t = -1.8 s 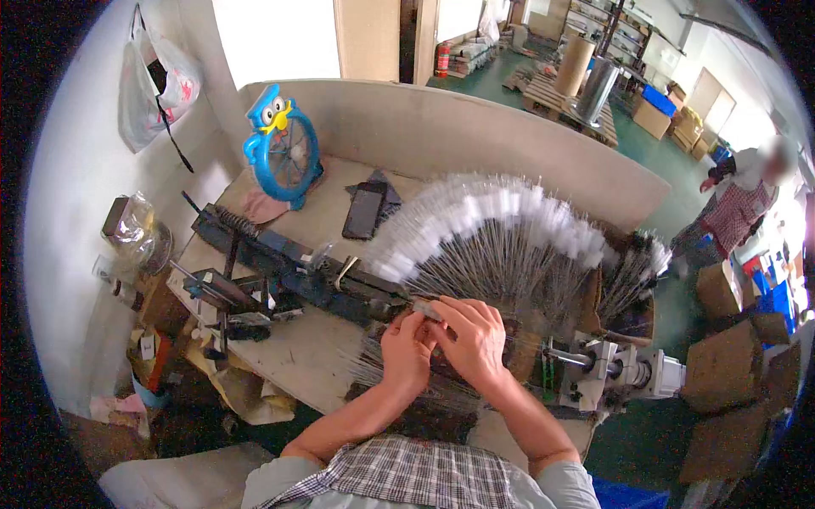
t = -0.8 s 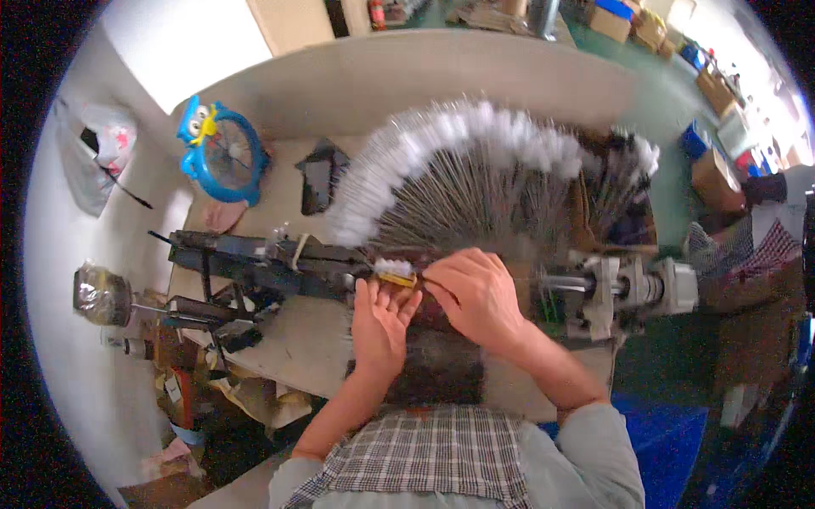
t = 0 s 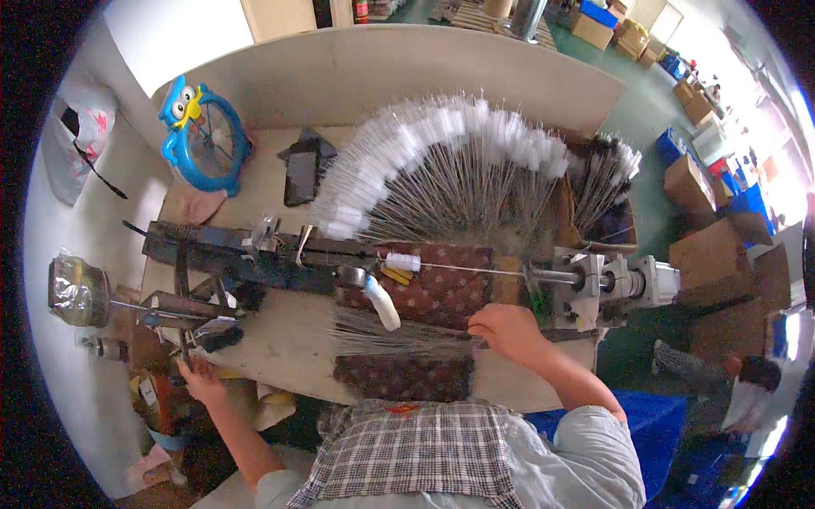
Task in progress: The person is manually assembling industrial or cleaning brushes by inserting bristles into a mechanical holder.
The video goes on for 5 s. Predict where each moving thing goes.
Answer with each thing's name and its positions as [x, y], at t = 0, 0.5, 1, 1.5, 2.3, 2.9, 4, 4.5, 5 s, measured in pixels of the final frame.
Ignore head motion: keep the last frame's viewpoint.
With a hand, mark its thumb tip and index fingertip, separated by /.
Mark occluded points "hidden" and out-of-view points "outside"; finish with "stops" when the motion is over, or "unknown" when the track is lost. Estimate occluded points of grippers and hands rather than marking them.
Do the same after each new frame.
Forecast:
white-handled clamp lever: [381, 302] [381, 302] [381, 302] [381, 302] [381, 302] [381, 302] [377, 298] [366, 291] [364, 299]
wire brush with white bristles: [402, 262] [402, 262] [402, 262] [416, 273] hidden hidden hidden hidden hidden
wire brush stem: hidden hidden hidden hidden [468, 339] [454, 246] [449, 259] stops
left hand: [177, 360]/[190, 356] [336, 311]/[343, 305] [301, 305]/[335, 313] [508, 272]/[517, 253] [454, 249]/[458, 241] [419, 331]/[422, 320] [380, 289]/[366, 305] [393, 296]/[382, 296] [262, 313]/[273, 317]
right hand: [472, 332]/[472, 324] [485, 331]/[488, 328] [485, 340]/[488, 333] [500, 345]/[489, 332] [531, 341]/[524, 329] [523, 266]/[523, 259] [377, 259]/[378, 253] [407, 296]/[398, 283] [407, 291]/[400, 277]

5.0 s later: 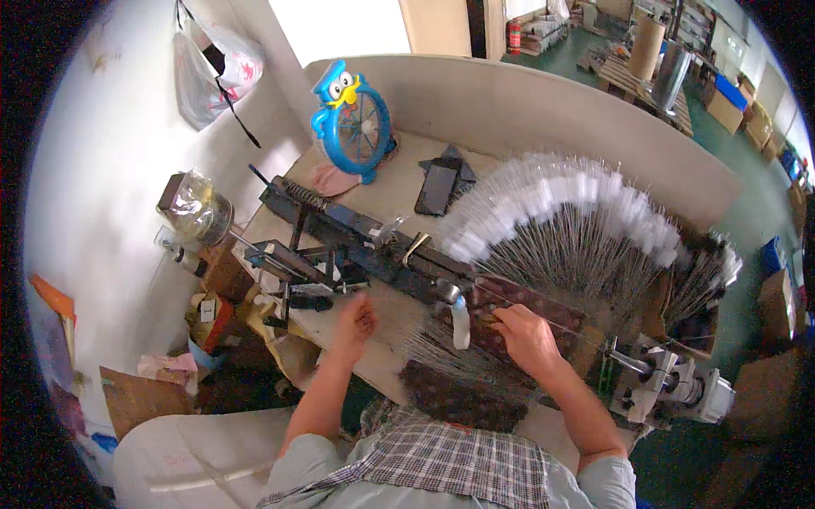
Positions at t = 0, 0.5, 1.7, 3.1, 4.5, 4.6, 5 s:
small brass comb tool: [490, 317] [496, 338] [499, 288] hidden hidden hidden [499, 300]
tuft of white bristles: hidden [351, 287] [492, 291] [486, 290] [494, 294] stops
left hand: [358, 297]/[366, 304] [352, 293]/[357, 295] [483, 296]/[490, 303] [486, 299]/[487, 298] [489, 297]/[493, 293] [490, 298]/[494, 294] [464, 286]/[491, 288]
right hand: [498, 328]/[497, 313] [512, 343]/[506, 328] [502, 296]/[505, 294] [497, 312]/[496, 292] [506, 311]/[508, 294] [505, 312]/[507, 295] [519, 312]/[523, 296]

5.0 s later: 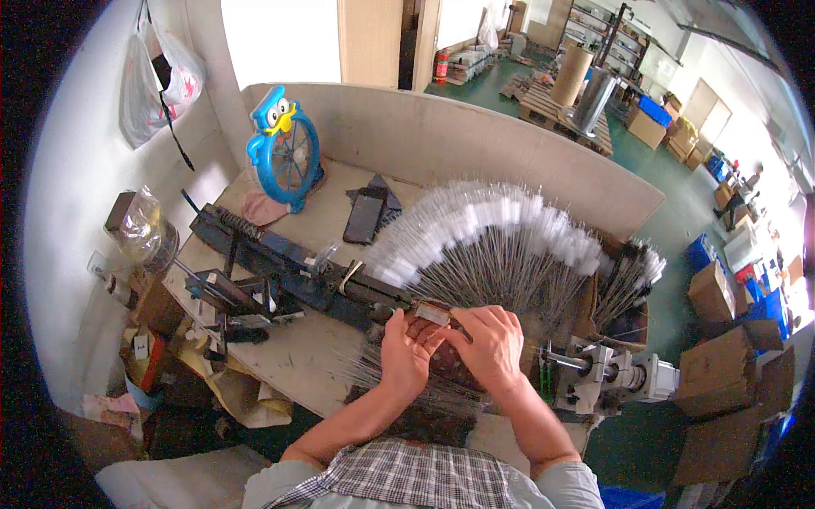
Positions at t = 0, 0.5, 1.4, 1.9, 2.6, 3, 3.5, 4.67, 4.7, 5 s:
white-handled clamp lever: hidden hidden [408, 354] [406, 349] [369, 321] [369, 321] [369, 321] [399, 337] [396, 337] [399, 344]
tuft of white bristles: [433, 313] [440, 314] [448, 321] [448, 321] [448, 321] hidden hidden hidden hidden hidden
wire brush stem: hidden hidden hidden hidden [629, 338] [517, 336] [443, 334] [469, 329] stops
left hand: [397, 310]/[423, 310] [390, 315]/[419, 315] [211, 345]/[220, 343] [421, 348]/[419, 348] [465, 383]/[468, 396] [476, 341]/[478, 338] [441, 357]/[440, 344] [410, 348]/[406, 348] [409, 351]/[404, 351] [351, 330]/[352, 331]
right hand: [453, 330]/[456, 314] [461, 337]/[463, 324] [500, 397]/[499, 394] [507, 403]/[501, 396] [618, 392]/[618, 382] [553, 351]/[551, 335] [458, 340]/[459, 333] [439, 345]/[432, 334] [434, 342]/[428, 332] [442, 347]/[432, 336]

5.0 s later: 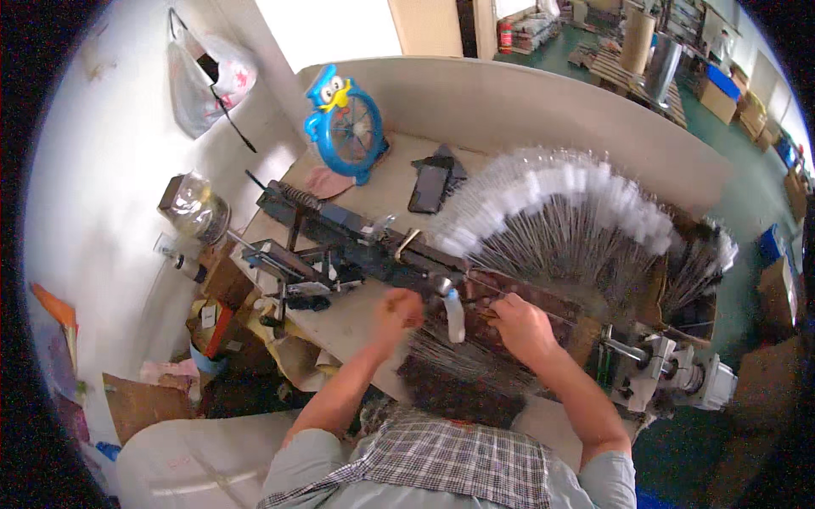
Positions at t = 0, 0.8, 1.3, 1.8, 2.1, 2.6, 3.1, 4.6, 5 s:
small brass comb tool: [484, 305] [509, 294] [536, 306] [492, 278] [482, 282] [484, 281] [486, 280] hidden hidden
tuft of white bristles: hidden [427, 305] [530, 297] [485, 280] stops
left hand: [411, 299]/[413, 299] [427, 317]/[430, 321] [517, 306]/[520, 307] [478, 288]/[485, 293] [478, 289]/[489, 299] [462, 283]/[476, 287] [481, 288]/[482, 291] [482, 290]/[485, 285] [480, 289]/[486, 284]
right hand: [501, 321]/[492, 308] [522, 301]/[520, 285] [548, 312]/[546, 301] [494, 284]/[499, 278] [499, 284]/[498, 281] [485, 291]/[492, 273] [505, 301]/[503, 287] [501, 302]/[504, 286] [496, 301]/[499, 283]

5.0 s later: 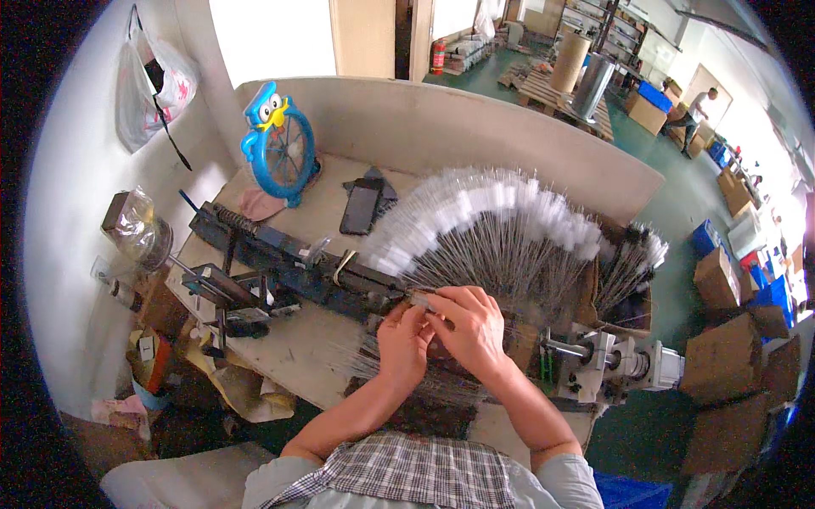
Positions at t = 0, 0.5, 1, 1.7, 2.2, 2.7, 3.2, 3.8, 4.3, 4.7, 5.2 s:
white-handled clamp lever: [421, 330] [421, 330] [421, 330] [421, 330] [421, 330] [355, 304] [375, 331] stops
small brass comb tool: hidden [425, 309] [441, 318] [432, 316] stops
black bristle dispenser lever: [220, 331] [220, 331] [220, 331] [202, 324] [220, 332] stops
wire brush stem: [478, 319] [473, 317] [478, 320] [485, 324] [485, 324] [471, 376] [590, 214] hidden hidden hidden hidden
tuft of white bristles: [422, 300] [424, 301] [440, 305] [440, 305] [440, 305] [448, 361] [586, 184] hidden hidden hidden hidden
wire brush stem: hidden hidden hidden hidden hidden hidden [550, 337] [488, 328] [501, 310] [491, 326] [478, 324]
left hand: [418, 307]/[423, 301] [385, 296]/[414, 296] [390, 321]/[410, 316] [193, 330]/[205, 333] [348, 337]/[355, 328] [329, 299]/[363, 321] [523, 350]/[530, 331] [456, 326]/[465, 309] [490, 305]/[506, 311] [486, 306]/[502, 327] [463, 311]/[478, 316]
right hand: [435, 317]/[436, 299] [454, 324]/[457, 314] [463, 333]/[462, 323] [474, 383]/[475, 377] [486, 386]/[484, 376] [494, 395]/[495, 386] [579, 340]/[578, 327] [524, 338]/[523, 331] [533, 320]/[534, 312] [547, 340]/[548, 329] [503, 335]/[505, 323]

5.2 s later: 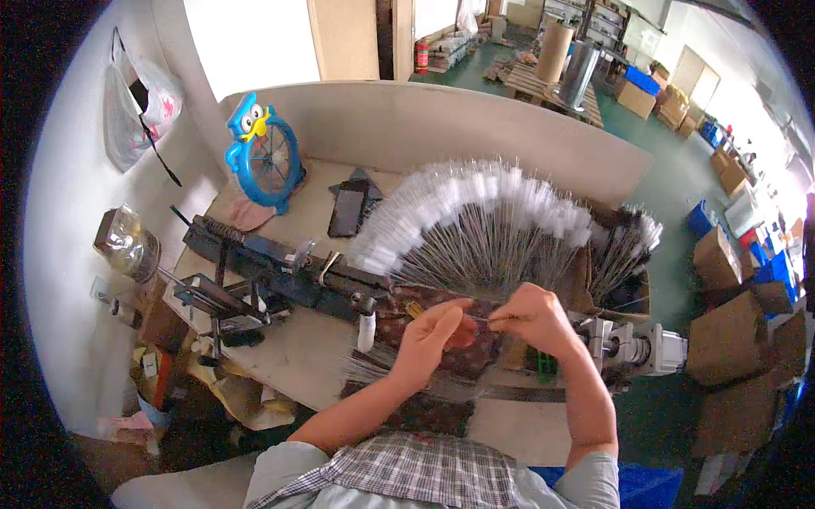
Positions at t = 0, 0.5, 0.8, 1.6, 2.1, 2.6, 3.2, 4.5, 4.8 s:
white-handled clamp lever: [367, 331] [317, 302] [394, 332] [384, 329] [384, 329] [384, 329] hidden hidden hidden
small brass comb tool: [415, 310] hidden hidden [413, 320] [427, 331] [462, 306] [436, 299] hidden hidden
tuft of white bristles: hidden hidden hidden hidden [274, 320] [433, 312] [405, 298] stops
left hand: [451, 305]/[468, 310] [318, 307]/[349, 316] [405, 330]/[392, 336] [314, 324]/[316, 327] [271, 324]/[277, 326] [424, 320]/[432, 327] [402, 306]/[411, 308] stops
right hand: [495, 327]/[496, 316] [402, 298]/[403, 294] [402, 296]/[403, 291] [425, 328]/[420, 320] [434, 335]/[436, 324] [474, 315]/[473, 302] [452, 307]/[454, 297] [425, 314]/[420, 299] [422, 318]/[415, 299]

